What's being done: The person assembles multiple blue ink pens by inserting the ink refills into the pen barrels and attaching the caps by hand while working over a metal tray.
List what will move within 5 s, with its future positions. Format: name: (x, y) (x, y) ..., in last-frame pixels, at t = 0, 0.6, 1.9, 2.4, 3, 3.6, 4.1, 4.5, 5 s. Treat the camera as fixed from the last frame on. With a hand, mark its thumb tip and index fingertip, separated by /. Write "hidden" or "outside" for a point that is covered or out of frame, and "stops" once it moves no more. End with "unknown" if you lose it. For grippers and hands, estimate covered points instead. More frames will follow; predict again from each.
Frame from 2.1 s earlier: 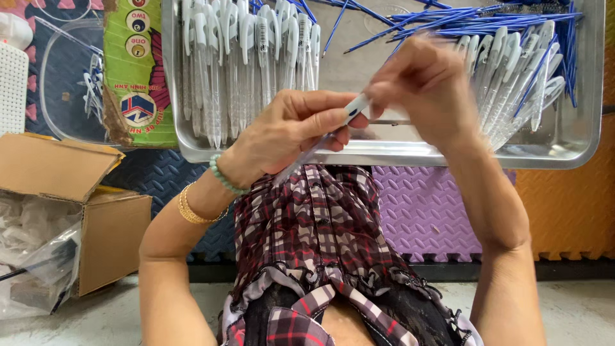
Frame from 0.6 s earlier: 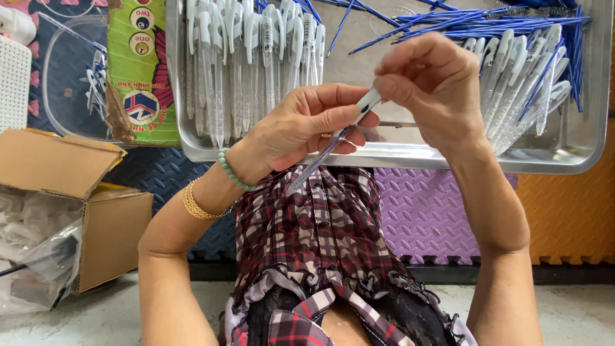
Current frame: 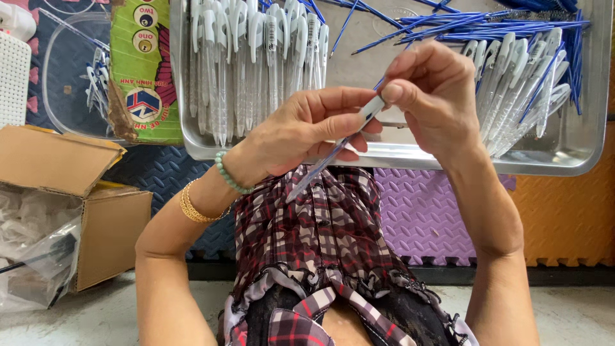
clear pen with white clip and blue button: (337, 146) (349, 133) (349, 133) (346, 138) (352, 146) (346, 140) (349, 137) (349, 139) (350, 133)
left hand: (358, 122)/(381, 101) (352, 133)/(377, 113) (352, 119)/(376, 113) (355, 120)/(373, 125) (361, 132)/(382, 130) (355, 123)/(372, 125) (354, 124)/(372, 131) (353, 157)/(378, 125) (362, 148)/(370, 121)
right hand: (388, 92)/(393, 72) (410, 71)/(419, 64) (415, 85)/(439, 61) (405, 87)/(424, 74) (410, 114)/(406, 94) (395, 89)/(420, 73) (403, 92)/(420, 81) (401, 87)/(425, 85) (397, 90)/(419, 88)

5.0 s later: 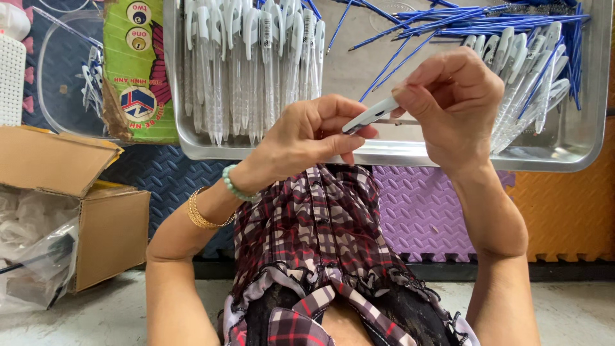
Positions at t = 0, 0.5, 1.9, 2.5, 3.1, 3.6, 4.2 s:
clear pen with white clip and blue button: (348, 130) (352, 126) (83, 86) hidden hidden hidden hidden
left hand: (360, 145)/(368, 118) (360, 144)/(374, 109) (92, 78)/(92, 81) (79, 58)/(44, 42) (315, 18)/outside (403, 4)/outside outside
right hand: (395, 85)/(417, 84) (415, 77)/(446, 71) (463, 17)/(466, 12) (441, 0)/outside (433, 6)/outside outside unknown

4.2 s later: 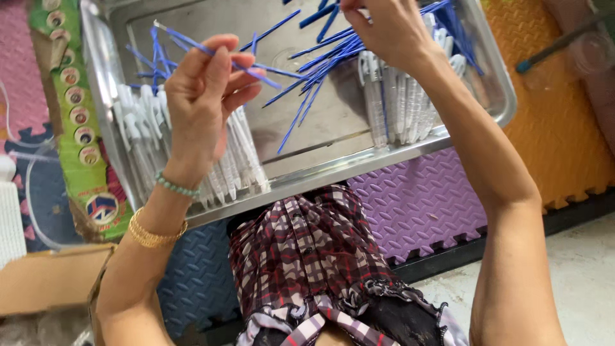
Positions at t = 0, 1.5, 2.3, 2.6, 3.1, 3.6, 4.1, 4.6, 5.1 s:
thin blue ink refill: (217, 55) (242, 98) (233, 74) (236, 72) (285, 58) (348, 47) (406, 38) (428, 21) (405, 31)
small metal spring: hidden (286, 60) (281, 96) (274, 95) (294, 88) (342, 76) (384, 65) hidden hidden
left hand: (227, 55)/(238, 44) (250, 107)/(267, 82) (224, 69)/(250, 72) (245, 79)/(259, 94) (252, 83)/(252, 55) (299, 63)/(317, 67) (377, 93)/(379, 34) (356, 95)/(372, 75) (350, 102)/(363, 80)

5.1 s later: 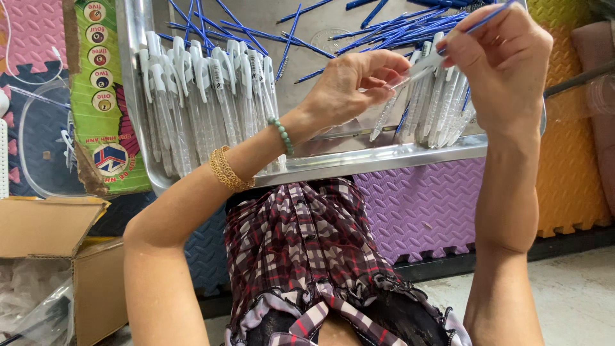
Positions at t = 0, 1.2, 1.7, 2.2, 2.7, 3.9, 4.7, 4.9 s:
thin blue ink refill: (479, 25) (296, 90) (306, 112) hidden hidden hidden hidden hidden
clear pen barrel with white clip: (386, 91) (297, 71) (306, 92) (308, 104) (322, 113) (311, 118) (303, 136) (305, 133)
dark blue pen plunger: hidden hidden hidden (390, 22) (391, 55) (390, 60) (364, 47) (359, 49)
left hand: (392, 92)/(411, 72) (310, 57)/(317, 27) (319, 86)/(323, 47) (323, 105)/(317, 58) (340, 116)/(337, 66) (327, 124)/(336, 81) (304, 120)/(335, 107) (305, 122)/(334, 108)
right hand: (448, 35)/(455, 33) (382, 21)/(379, 12) (380, 27)/(364, 24) (385, 24)/(383, 20) (376, 61)/(384, 50) (379, 54)/(370, 53) (371, 31)/(354, 27) (365, 38)/(346, 22)

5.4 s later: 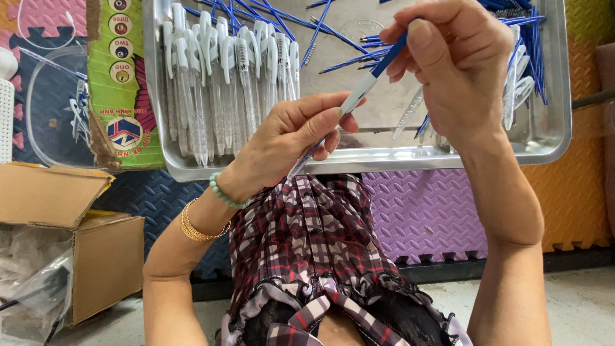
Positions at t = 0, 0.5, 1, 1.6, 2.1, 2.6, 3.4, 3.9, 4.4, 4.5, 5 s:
clear pen barrel with white clip: (332, 126) (330, 125) (324, 119) (340, 127) (336, 131) (334, 124) (268, 116) (220, 121) (181, 111) (124, 104) (73, 122)
dark blue pen plunger: (393, 52) (375, 70) (358, 71) (388, 83) hidden hidden (299, 65) (215, 66) (169, 32) (76, 26) hidden
left hand: (335, 118)/(358, 99) (329, 118)/(353, 96) (326, 110)/(350, 91) (335, 122)/(355, 141) (334, 131)/(355, 119) (342, 120)/(354, 97) (276, 116)/(291, 84) (207, 110)/(233, 95) (169, 111)/(176, 87) (115, 112)/(121, 75) (73, 104)/(70, 100)
right hand: (417, 22)/(401, 23) (377, 59)/(386, 49) (374, 78)/(364, 69) (395, 83)/(405, 61) (382, 102)/(391, 91) (376, 87)/(390, 77) (424, 67)/(434, 39) (417, 106)/(423, 100) (411, 71)/(400, 52) (418, 71)/(398, 48) (433, 47)/(434, 43)

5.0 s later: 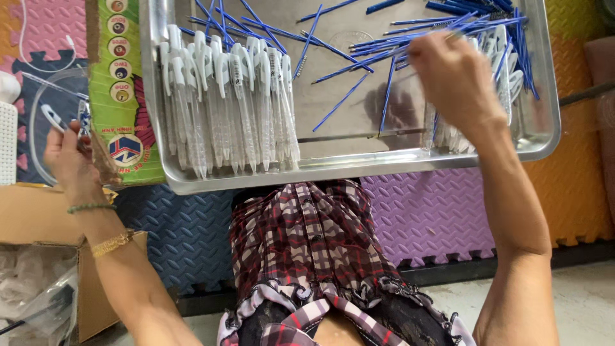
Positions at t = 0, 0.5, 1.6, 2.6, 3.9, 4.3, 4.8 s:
thin blue ink refill: hidden (372, 53) (281, 53) (240, 54) (250, 58) (257, 61) (258, 63)
left hand: (75, 125)/(71, 122) (2, 73)/(18, 60) (289, 110)/(287, 85) (268, 72)/(276, 65) (278, 79)/(285, 74) (285, 80)/(290, 72) (287, 81)/(292, 75)
right hand: (416, 55)/(417, 51) (373, 57)/(373, 49) (312, 56)/(312, 53) (332, 70)/(328, 67) (368, 65)/(364, 60) (321, 97)/(324, 94) (320, 99)/(325, 94)

